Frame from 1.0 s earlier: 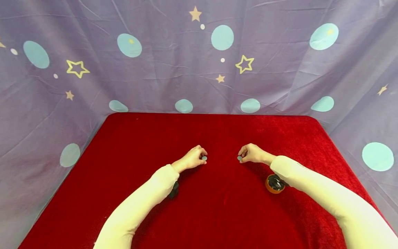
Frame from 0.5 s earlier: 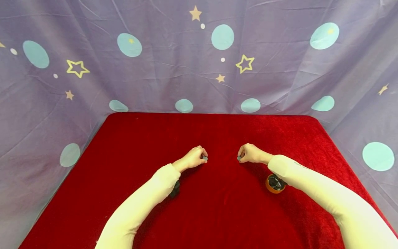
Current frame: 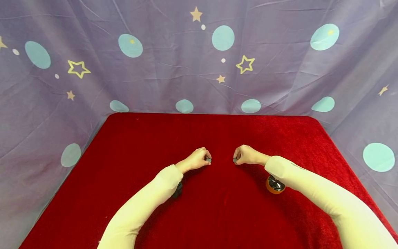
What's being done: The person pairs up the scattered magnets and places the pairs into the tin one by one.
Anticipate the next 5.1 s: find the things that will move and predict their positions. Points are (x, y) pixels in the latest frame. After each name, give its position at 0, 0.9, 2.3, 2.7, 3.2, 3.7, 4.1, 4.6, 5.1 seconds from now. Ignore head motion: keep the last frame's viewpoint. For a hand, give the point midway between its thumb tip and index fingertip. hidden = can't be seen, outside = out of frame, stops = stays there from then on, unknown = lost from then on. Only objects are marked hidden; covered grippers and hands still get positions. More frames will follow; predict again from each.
small round grey magnet: (209, 160) (219, 163) (222, 164) (222, 164) (223, 163) (223, 163) (224, 163) (226, 164) (232, 166)
small round grey magnet: (235, 160) (228, 162) (227, 164) (227, 164) (227, 164) (226, 164) (227, 165) (229, 166) (235, 167)
left hand: (206, 161) (216, 164) (219, 163) (221, 163) (223, 164) (223, 164) (223, 164) (224, 166) (230, 168)
right hand: (232, 162) (224, 163) (225, 162) (232, 166) (246, 170) (258, 173) (268, 175) (274, 177) (276, 180)

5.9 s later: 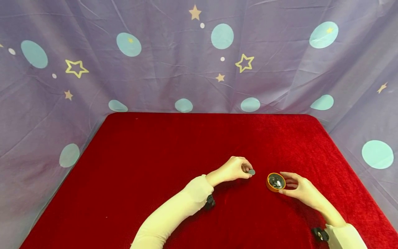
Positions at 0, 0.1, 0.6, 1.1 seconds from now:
small round grey magnet: (249, 171) (252, 171) (262, 175) (271, 177)
small round grey magnet: (252, 172) (255, 173) (265, 175) (274, 178)
left hand: (247, 173) (249, 174) (260, 177) (268, 180)

